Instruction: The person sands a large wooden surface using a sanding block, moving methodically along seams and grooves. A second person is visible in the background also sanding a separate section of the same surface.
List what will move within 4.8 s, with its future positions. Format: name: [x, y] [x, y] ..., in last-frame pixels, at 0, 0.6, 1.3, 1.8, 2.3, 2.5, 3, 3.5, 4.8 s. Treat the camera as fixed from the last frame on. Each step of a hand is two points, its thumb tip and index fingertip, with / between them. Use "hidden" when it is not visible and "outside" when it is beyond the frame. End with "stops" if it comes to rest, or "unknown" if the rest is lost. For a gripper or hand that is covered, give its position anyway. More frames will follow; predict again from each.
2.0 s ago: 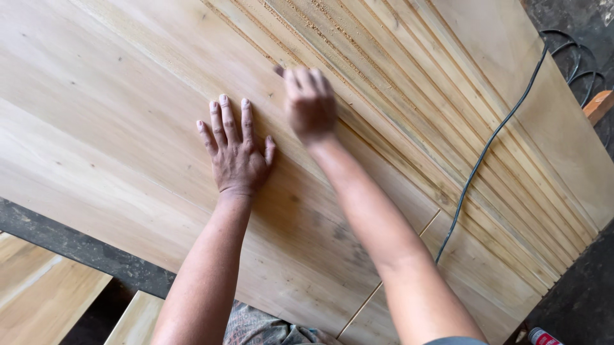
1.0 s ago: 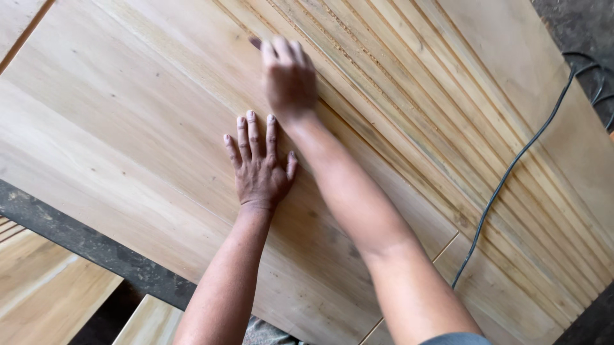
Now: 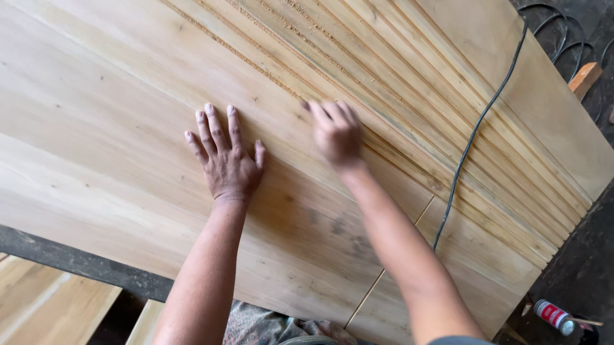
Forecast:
small reddish-brown sanding block: [312, 109] [320, 114] [170, 7] outside outside outside outside [171, 11] outside
left hand: [258, 143]/[228, 108] [257, 138]/[226, 103] [183, 108]/[145, 61] [68, 6]/outside [75, 17]/outside [75, 16]/outside [75, 16]/outside [79, 22]/outside [74, 18]/outside
right hand: [317, 112]/[313, 106] [318, 107]/[313, 102] [170, 1]/outside outside outside outside outside [169, 3]/outside outside

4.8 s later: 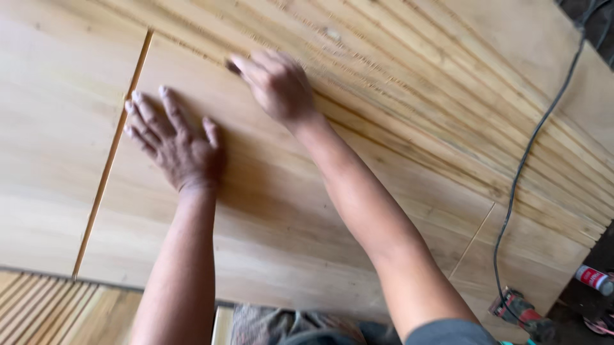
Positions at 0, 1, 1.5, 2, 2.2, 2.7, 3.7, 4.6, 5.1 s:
small reddish-brown sanding block: [240, 69] [303, 90] [282, 81] [275, 75] [306, 91] [279, 85] [168, 24] [324, 96] [336, 105]
right hand: [249, 77]/[242, 65] [309, 91]/[307, 86] [299, 85]/[296, 78] [295, 82]/[291, 74] [304, 86]/[300, 80] [288, 76]/[285, 71] [187, 23]/[184, 24] [325, 95]/[321, 89] [336, 107]/[337, 101]

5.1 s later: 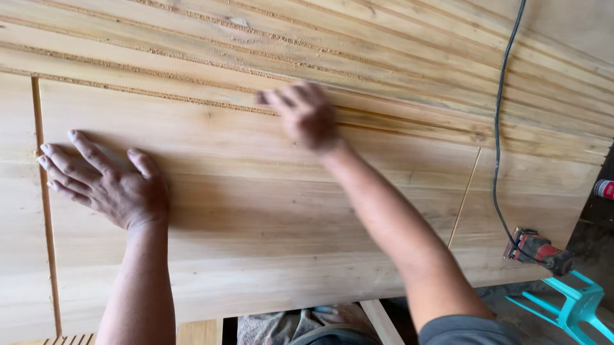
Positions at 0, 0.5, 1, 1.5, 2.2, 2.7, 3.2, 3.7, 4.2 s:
small reddish-brown sanding block: [270, 99] [287, 105] [287, 97] [256, 91] [236, 84] [303, 100] [410, 87] [350, 73] [359, 67]
left hand: [128, 145]/[67, 129] [134, 146]/[71, 129] [133, 145]/[68, 126] [134, 145]/[70, 127] [136, 149]/[72, 131] [138, 150]/[74, 135] [277, 123]/[240, 91] [282, 126]/[248, 94] [282, 124]/[248, 92]
right hand: [271, 101]/[269, 94] [291, 102]/[288, 97] [293, 94]/[295, 94] [265, 91]/[261, 76] [218, 78]/[217, 68] [306, 102]/[301, 94] [413, 94]/[412, 85] [359, 76]/[358, 67] [372, 74]/[369, 61]

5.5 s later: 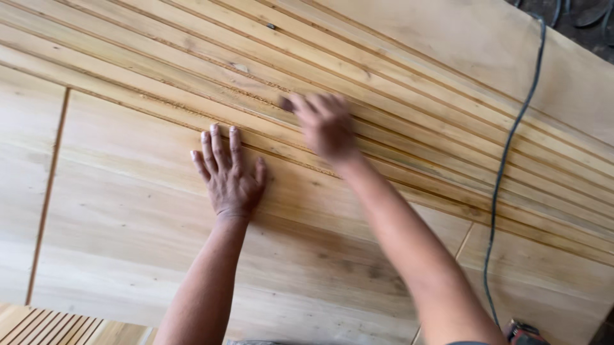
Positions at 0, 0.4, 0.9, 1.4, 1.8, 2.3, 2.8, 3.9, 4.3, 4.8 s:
small reddish-brown sanding block: [293, 105] [320, 122] [395, 147] [375, 121] [361, 121] [387, 124] [352, 110] [403, 130] [395, 128] [341, 106]
right hand: [302, 108]/[298, 96] [331, 129]/[329, 124] [401, 147]/[396, 144] [375, 121]/[371, 116] [370, 119]/[365, 115] [388, 124]/[388, 118] [363, 113]/[363, 103] [410, 130]/[407, 129] [406, 134]/[402, 134] [354, 116]/[351, 111]

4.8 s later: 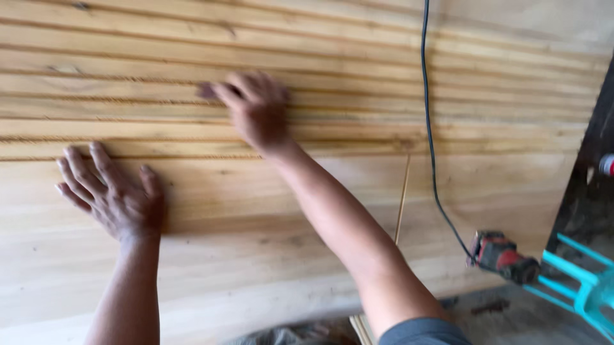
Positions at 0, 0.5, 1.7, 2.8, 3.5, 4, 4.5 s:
small reddish-brown sanding block: [217, 92] [296, 105] [398, 161] [345, 154] [376, 148] [365, 151] [339, 153]
left hand: [144, 167]/[95, 145] [145, 166]/[95, 145] [254, 181]/[219, 158] [266, 182]/[231, 160] stops
right hand: [236, 98]/[230, 93] [297, 99]/[302, 104] [405, 159]/[404, 155] [349, 156]/[353, 155] [368, 146]/[372, 147] [364, 151]/[367, 149] [342, 147]/[343, 146]

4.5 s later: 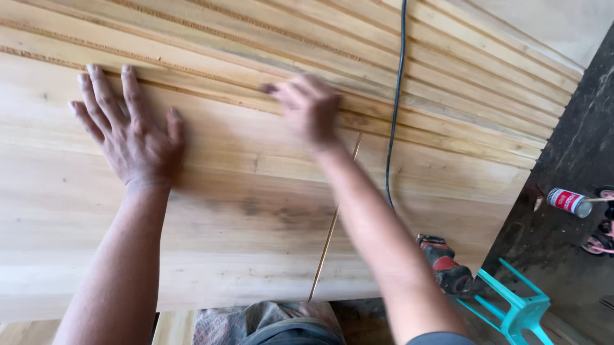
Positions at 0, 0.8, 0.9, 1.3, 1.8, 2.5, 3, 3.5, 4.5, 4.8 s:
small reddish-brown sanding block: [273, 90] [341, 112] [327, 105] [326, 107] [330, 110] [247, 87] [317, 102] [266, 87] [337, 102] [346, 192]
left hand: [166, 104]/[119, 62] [168, 105]/[122, 63] [167, 104]/[120, 63] [167, 105]/[118, 60] [169, 106]/[121, 65] [168, 98]/[120, 59] [168, 98]/[119, 57] [169, 100]/[118, 58] [179, 107]/[119, 71] [182, 115]/[119, 73]
right hand: [279, 84]/[279, 82] [331, 104]/[327, 100] [321, 101]/[319, 97] [318, 98]/[313, 93] [322, 104]/[319, 99] [256, 89]/[255, 88] [308, 97]/[312, 98] [268, 86]/[265, 81] [330, 99]/[329, 94] [346, 193]/[353, 188]

